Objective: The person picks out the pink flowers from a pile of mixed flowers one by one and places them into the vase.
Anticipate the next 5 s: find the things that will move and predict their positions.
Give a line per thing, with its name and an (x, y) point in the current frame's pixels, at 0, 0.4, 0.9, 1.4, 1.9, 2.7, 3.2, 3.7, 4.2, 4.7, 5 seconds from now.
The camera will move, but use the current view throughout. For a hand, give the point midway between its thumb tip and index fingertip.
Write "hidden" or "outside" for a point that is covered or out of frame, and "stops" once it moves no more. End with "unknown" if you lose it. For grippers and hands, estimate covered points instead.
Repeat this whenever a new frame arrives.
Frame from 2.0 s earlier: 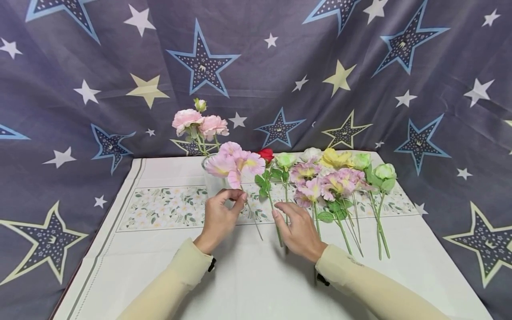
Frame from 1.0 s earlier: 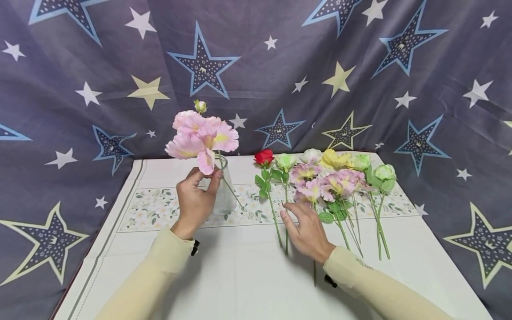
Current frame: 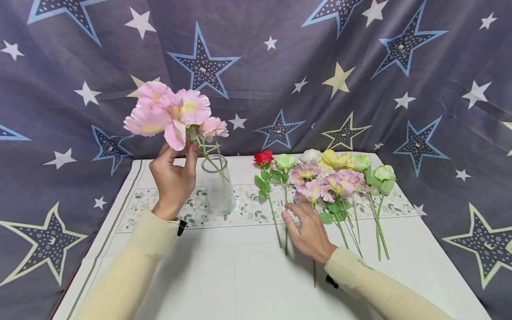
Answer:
pink iris flower: (168, 114) (157, 108) (171, 117) (187, 131) (193, 141) (198, 155) (205, 160) stops
left hand: (190, 144) (181, 136) (189, 143) (194, 160) (199, 168) (203, 176) (206, 186) (213, 195) (219, 200) (227, 207) (232, 211)
right hand: (277, 209) (277, 208) (278, 208) (278, 209) (278, 210) (280, 209) (281, 209) (283, 207) (286, 205) (288, 206) (294, 209)

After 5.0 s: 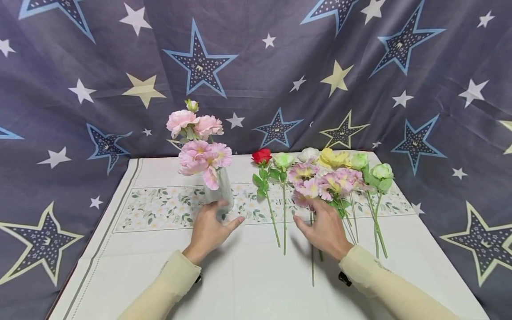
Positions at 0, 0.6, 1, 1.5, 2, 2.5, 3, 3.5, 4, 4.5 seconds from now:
pink iris flower: (311, 189) (311, 189) (311, 189) (311, 189) (310, 190) (305, 181) (301, 174) (299, 167) (296, 164) (292, 163)
left hand: (230, 210) (234, 215) (234, 216) (234, 216) (233, 216) (233, 216) (234, 216) (235, 216) (237, 216) (241, 216)
right hand: (292, 208) (303, 225) (305, 234) (307, 243) (310, 242) (308, 234) (304, 228) (299, 224) (295, 221) (290, 220)

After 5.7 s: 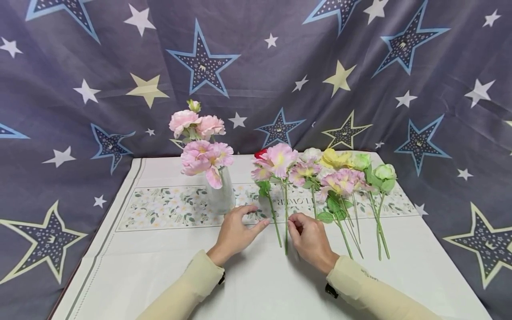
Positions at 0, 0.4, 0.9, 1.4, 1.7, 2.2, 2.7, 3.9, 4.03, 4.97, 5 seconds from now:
pink iris flower: (277, 162) (272, 162) (266, 165) (262, 167) (261, 169) (260, 170) (253, 168) (206, 138) (201, 134) (167, 123) (164, 123)
left hand: (258, 213) (261, 211) (265, 207) (270, 207) (269, 208) (269, 207) (261, 202) (224, 170) (219, 168) (196, 145) (195, 144)
right hand: (281, 222) (278, 223) (275, 225) (273, 225) (272, 227) (272, 227) (275, 223) unknown

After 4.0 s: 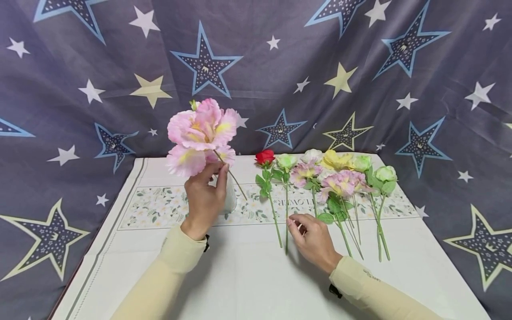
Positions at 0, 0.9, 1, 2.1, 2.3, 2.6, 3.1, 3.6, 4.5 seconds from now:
pink iris flower: (203, 134) (170, 123) (167, 122) (179, 122) (194, 124) (206, 131) (207, 143) (219, 156) (223, 156)
left hand: (221, 167) (199, 144) (198, 144) (201, 149) (206, 155) (209, 156) (210, 166) (213, 173) (209, 197)

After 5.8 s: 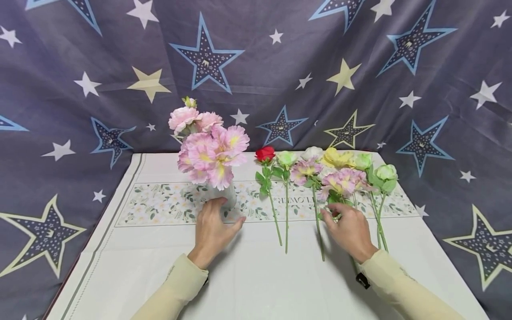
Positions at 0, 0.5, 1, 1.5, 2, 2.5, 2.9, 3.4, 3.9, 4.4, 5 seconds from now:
pink iris flower: (341, 182) (341, 182) (341, 182) (341, 182) (341, 182) (339, 180) (333, 174) (330, 168) (323, 165) (314, 166) (302, 168)
left hand: (229, 209) (230, 211) (230, 212) (230, 213) (230, 213) (231, 213) (231, 214) (232, 214) (234, 213) (237, 215) (242, 214)
right hand: (317, 208) (328, 209) (339, 215) (346, 227) (347, 230) (348, 228) (340, 221) (332, 215) (324, 214) (315, 215) (305, 217)

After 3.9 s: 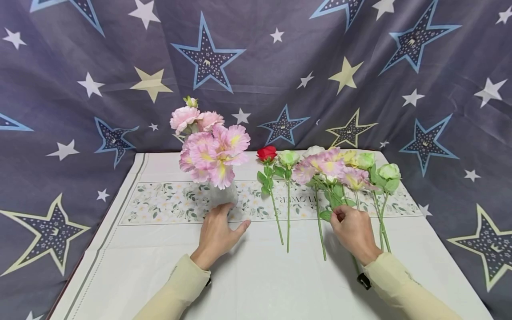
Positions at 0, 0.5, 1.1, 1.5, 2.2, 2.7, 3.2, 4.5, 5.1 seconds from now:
pink iris flower: (324, 164) (315, 165) (303, 167) (294, 168) (281, 167) (271, 169) (264, 173) (257, 183) (258, 185)
left hand: (236, 212) (239, 214) (243, 213) (246, 213) (250, 214) (254, 213) (263, 212) (264, 209) (261, 206)
right hand: (326, 213) (316, 215) (306, 216) (297, 217) (287, 217) (280, 219) (275, 221) (269, 230) (272, 228)

